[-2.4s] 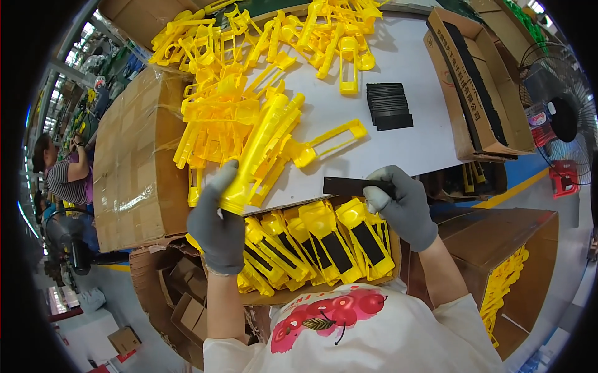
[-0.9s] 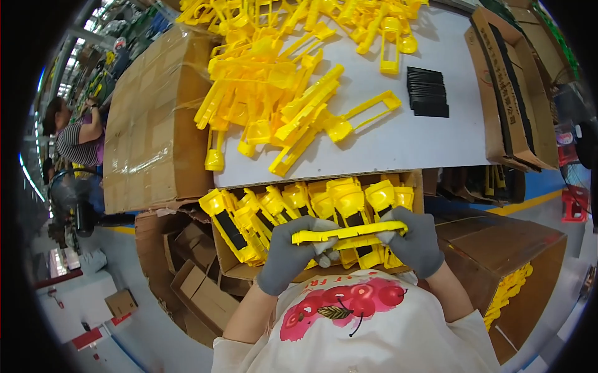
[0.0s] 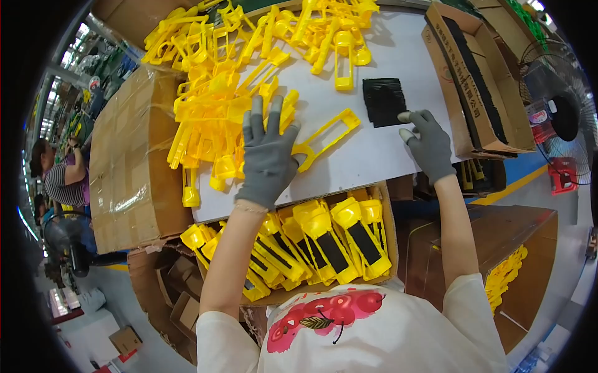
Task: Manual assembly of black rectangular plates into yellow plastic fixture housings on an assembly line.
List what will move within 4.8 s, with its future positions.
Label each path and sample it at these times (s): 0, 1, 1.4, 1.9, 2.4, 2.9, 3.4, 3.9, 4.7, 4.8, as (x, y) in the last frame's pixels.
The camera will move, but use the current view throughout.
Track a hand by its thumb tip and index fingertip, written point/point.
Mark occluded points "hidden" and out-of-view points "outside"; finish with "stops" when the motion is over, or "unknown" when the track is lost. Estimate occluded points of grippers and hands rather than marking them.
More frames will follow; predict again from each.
yellow plastic housing: (325, 138) (312, 197) (326, 212) (329, 224) (320, 267) (246, 268) (270, 246) (270, 246) hidden hidden
black rectangular plate: (390, 121) (397, 159) (341, 214) (340, 226) (329, 267) (252, 275) (276, 253) (276, 253) hidden hidden
yellow plastic housing: (271, 141) (271, 141) (271, 141) (271, 141) (271, 141) (271, 141) (274, 136) (287, 133) (329, 215) (329, 218)
black rectangular plate: hidden (387, 119) (387, 119) (387, 119) (387, 119) (387, 119) (389, 117) (401, 130) (345, 216) (343, 219)
left hand: (293, 152)/(296, 128) (283, 216)/(287, 201) (299, 230)/(305, 214) (311, 240)/(314, 225) (305, 273)/(307, 263) (226, 255)/(219, 237) (245, 166)/(248, 150) (247, 162)/(246, 147) (301, 230)/(305, 213) (302, 232)/(307, 216)
right hand: (402, 135)/(405, 121) (395, 149)/(395, 143) (353, 212)/(357, 200) (357, 218)/(379, 175) (344, 262)/(355, 252) (368, 213)/(373, 190) (397, 124)/(397, 116) (389, 122)/(389, 107) (360, 214)/(363, 203) (358, 216)/(361, 207)

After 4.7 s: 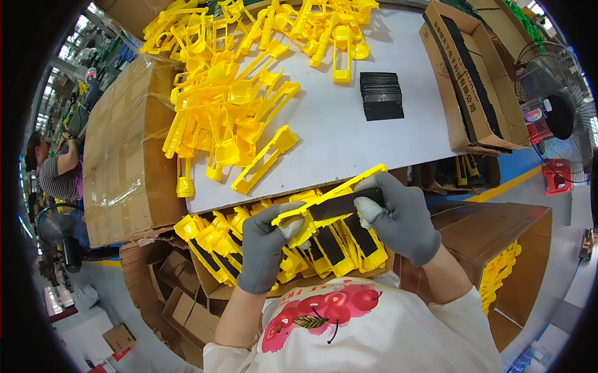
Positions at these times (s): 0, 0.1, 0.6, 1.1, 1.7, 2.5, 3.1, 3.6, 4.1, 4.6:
yellow plastic housing: (327, 203) (327, 207) (320, 230) (272, 254) (279, 270) stops
black rectangular plate: (344, 204) (342, 208) (331, 231) (278, 255) (283, 268) stops
yellow plastic housing: (266, 160) (266, 160) (266, 160) (266, 160) (272, 157) (310, 188) (326, 208) (326, 210) (319, 217) (308, 221)
black rectangular plate: (384, 114) (384, 114) (384, 114) (384, 114) (388, 114) (342, 198) (337, 211) (336, 212) (332, 217) (317, 224)
left hand: (297, 220)/(302, 203) (298, 222)/(304, 206) (304, 242)/(306, 227) (252, 256)/(250, 243) (283, 144)/(290, 124) (276, 202)/(280, 182) (297, 223)/(302, 208) (299, 224)/(305, 209) (299, 227)/(299, 215) (269, 232)/(248, 206)
right hand: (358, 203)/(360, 192) (355, 206)/(358, 197) (353, 227)/(359, 200) (344, 265)/(347, 238) (395, 120)/(395, 111) (357, 198)/(357, 190) (347, 207)/(354, 200) (346, 210)/(353, 203) (357, 209)/(375, 176) (342, 237)/(348, 224)

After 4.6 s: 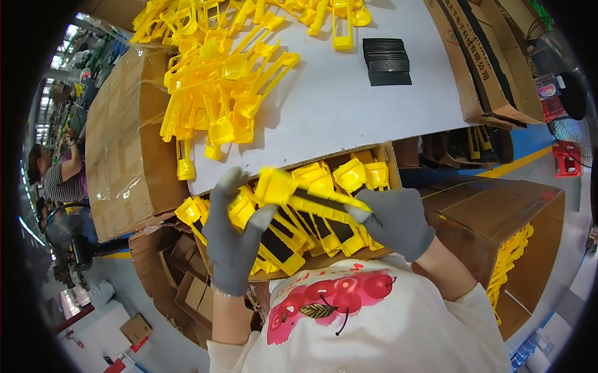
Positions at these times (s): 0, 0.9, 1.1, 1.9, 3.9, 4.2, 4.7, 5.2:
yellow plastic housing: (312, 198) (304, 230) (304, 230) (304, 230) (304, 230) (304, 230) (304, 230) hidden
black rectangular plate: (322, 200) (307, 236) (307, 236) (307, 236) (307, 236) (307, 236) (307, 236) hidden
yellow plastic housing: hidden hidden (183, 102) (216, 104) (325, 176) (325, 177) (319, 191) (313, 231)
black rectangular plate: (391, 79) (391, 79) (391, 79) (387, 82) (354, 185) (350, 182) (337, 186) (322, 232)
left hand: (269, 212)/(246, 184) (261, 223)/(244, 200) (206, 135)/(205, 105) (177, 104)/(172, 75) (307, 198)/(309, 174) (296, 199)/(302, 179) (303, 202)/(305, 188) (298, 232)/(296, 220)
right hand: (350, 214)/(356, 200) (320, 229)/(312, 195) (368, 141)/(367, 124) (383, 86)/(381, 74) (366, 187)/(365, 175) (363, 181)/(364, 168) (349, 190)/(367, 154) (343, 236)/(356, 223)

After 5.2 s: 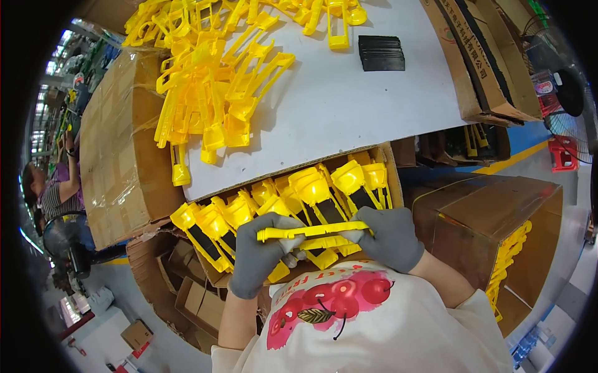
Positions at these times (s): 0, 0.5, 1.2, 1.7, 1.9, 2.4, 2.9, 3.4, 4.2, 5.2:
yellow plastic housing: (313, 234) (283, 228) (283, 228) (283, 228) (283, 228) (283, 228) hidden hidden hidden hidden
black rectangular plate: (322, 235) (288, 232) (288, 232) (288, 232) (288, 232) (288, 232) hidden hidden hidden hidden
stack of black plates: (381, 53) (381, 53) (378, 80) (375, 94) stops
yellow plastic housing: hidden hidden hidden (187, 68) (173, 77) (298, 172) (321, 194) (326, 227) (284, 227) (284, 227)
black rectangular plate: hidden hidden hidden (372, 118) (373, 117) (365, 164) (335, 195) (337, 230) (290, 232) (290, 232)
yellow plastic housing: hidden hidden hidden hidden hidden hidden hidden hidden (231, 96) (221, 71)
black rectangular plate: hidden hidden hidden hidden hidden hidden (378, 123) (378, 123) (378, 122) (394, 106)
left hand: (298, 236)/(296, 223) (259, 211)/(241, 180) (186, 82)/(174, 74) (189, 65)/(180, 66) (150, 78)/(146, 75) (264, 197)/(272, 179) (292, 214)/(297, 195) (315, 230)/(318, 216) (262, 101)/(262, 81) (205, 43)/(208, 29)
right hand: (343, 238)/(356, 224) (341, 206)/(345, 183) (372, 71)/(378, 58) (389, 104)/(392, 89) (387, 121)/(389, 106) (387, 157)/(391, 145) (349, 192)/(356, 180) (363, 227)/(371, 212) (384, 131)/(384, 118) (389, 121)/(387, 95)

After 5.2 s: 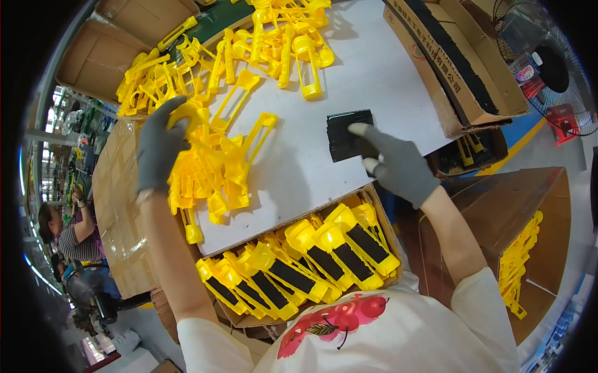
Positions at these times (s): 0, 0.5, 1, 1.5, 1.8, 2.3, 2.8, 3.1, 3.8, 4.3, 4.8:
yellow plastic housing: (207, 142) (297, 228) (319, 242) (308, 236) (321, 243) (321, 245) (336, 273) (335, 276) (330, 261) stops
black rectangular plate: (368, 149) (339, 233) (331, 244) (336, 241) (332, 245) (329, 249) (344, 273) (344, 277) (336, 268) stops
yellow plastic housing: (252, 146) (252, 146) (252, 146) (252, 146) (252, 146) (252, 146) (252, 146) (252, 146) (255, 147) (229, 161) (316, 223)
black rectangular plate: hidden hidden hidden hidden hidden hidden hidden hidden (357, 153) (350, 152) (330, 230)
left hand: (187, 119)/(187, 102) (272, 248)/(274, 227) (298, 259)/(301, 240) (288, 254)/(292, 235) (298, 259)/(303, 240) (305, 259)/(307, 242) (320, 276)/(322, 264) (318, 275)/(312, 257) (256, 188)/(245, 169) (220, 179)/(221, 166) (286, 245)/(289, 229)
right hand: (368, 161)/(361, 137) (358, 229)/(352, 213) (346, 237)/(347, 227) (351, 236)/(353, 224) (347, 240)/(352, 230) (344, 243)/(350, 231) (363, 268)/(369, 256) (362, 282)/(372, 260) (381, 222)/(380, 208) (370, 153)/(371, 142) (350, 228)/(354, 216)

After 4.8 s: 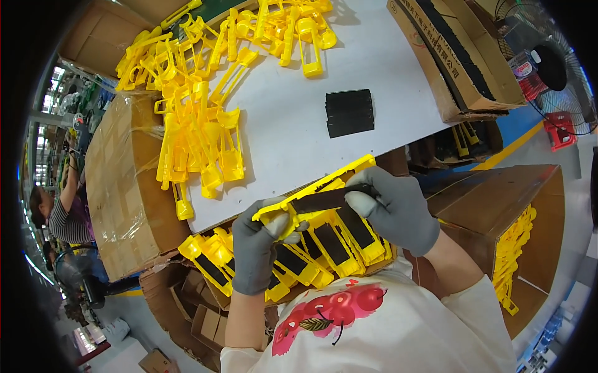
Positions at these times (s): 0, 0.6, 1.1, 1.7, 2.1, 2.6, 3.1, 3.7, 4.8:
yellow plastic housing: (313, 197) (310, 202) (324, 210) (339, 241) (358, 222) (357, 214) stops
black rectangular plate: (329, 200) (336, 208) (336, 211) (346, 243) (364, 230) (362, 223) stops
yellow plastic housing: hidden hidden hidden hidden (209, 152) (212, 142) (240, 165) (311, 202) (327, 246)
black rectangular plate: hidden hidden hidden hidden (348, 131) (352, 129) (372, 122) (326, 202) (336, 247)
left hand: (281, 217)/(285, 202) (282, 220)/(286, 203) (297, 227)/(302, 211) (317, 242)/(318, 232) (347, 210)/(337, 177) (228, 129)/(236, 106) (209, 178)/(215, 164) (286, 219)/(291, 207) (307, 250)/(309, 236)
right hand: (349, 199)/(353, 188) (353, 205)/(357, 194) (348, 205)/(358, 195) (361, 246)/(372, 234) (376, 263)/(393, 239) (370, 135)/(370, 121) (380, 135)/(386, 128) (349, 196)/(350, 189) (362, 240)/(369, 230)

